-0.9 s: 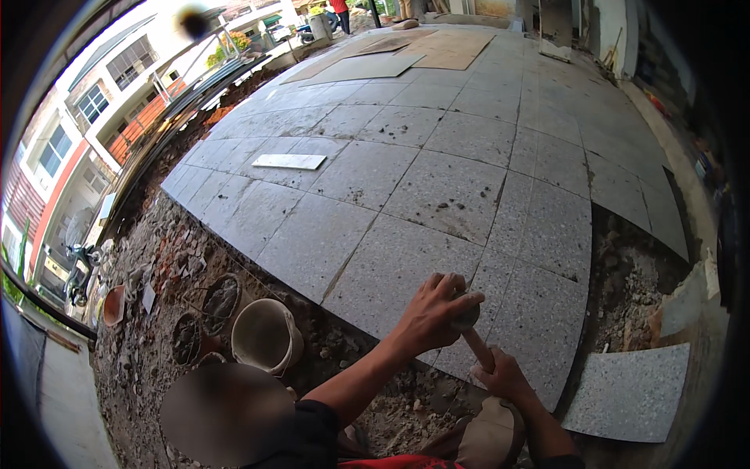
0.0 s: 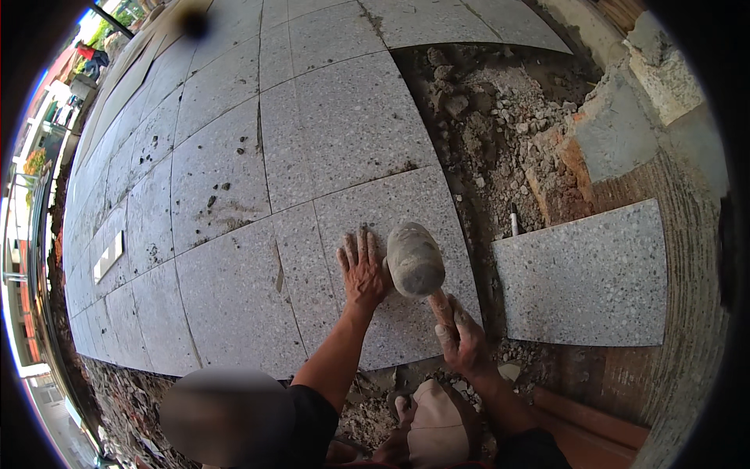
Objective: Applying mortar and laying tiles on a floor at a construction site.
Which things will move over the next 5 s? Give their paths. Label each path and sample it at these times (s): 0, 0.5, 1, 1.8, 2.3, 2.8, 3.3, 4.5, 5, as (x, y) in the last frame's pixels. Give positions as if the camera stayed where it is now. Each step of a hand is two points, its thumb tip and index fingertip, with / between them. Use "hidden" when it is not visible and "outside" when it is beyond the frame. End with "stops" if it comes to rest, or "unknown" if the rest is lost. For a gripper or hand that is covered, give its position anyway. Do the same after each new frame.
rubber mallet with wooden handle: (429, 285) (458, 248) (422, 245) (400, 248) (398, 243) (423, 274) (425, 263) (428, 249) (426, 221)
left hand: (389, 261)/(370, 235) (398, 255)/(378, 231) (392, 251)/(375, 228) (328, 277)/(309, 247) (332, 278)/(312, 251) (331, 273)/(310, 247) (330, 277)/(310, 250) (391, 264)/(376, 235) (390, 260)/(373, 230)
right hand: (442, 327)/(453, 299) (456, 298)/(466, 272) (444, 290)/(452, 282) (425, 304)/(430, 283) (421, 298)/(428, 275) (434, 323)/(440, 308) (441, 312)/(443, 295) (448, 307)/(455, 285) (448, 282)/(454, 261)

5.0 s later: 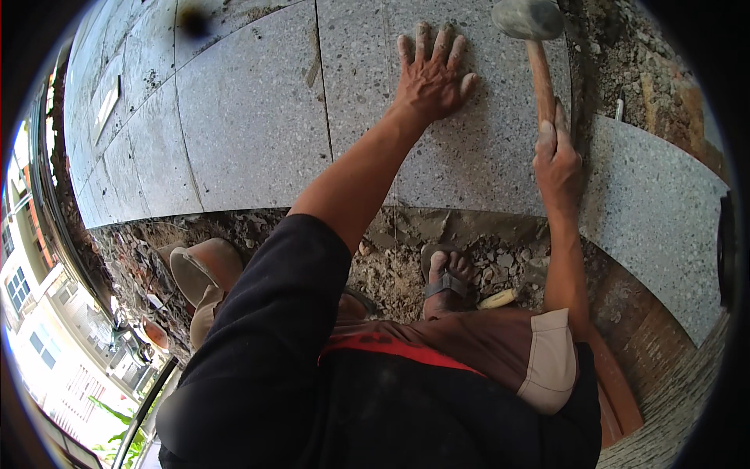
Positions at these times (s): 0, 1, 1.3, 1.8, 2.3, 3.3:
rubber mallet with wooden handle: (534, 45) (519, 41) (500, 30) (510, 55) (492, 74) (545, 168)
left hand: (471, 74)/(455, 33) (415, 99)/(381, 58) (414, 93)/(381, 49) (377, 126)/(368, 68) (369, 136)/(363, 75) (379, 131)/(370, 74)
right hand: (545, 127)/(554, 108) (532, 127)/(541, 101) (526, 112)/(530, 116) (533, 133)/(538, 134) (512, 156)/(527, 127) (533, 244)/(539, 230)

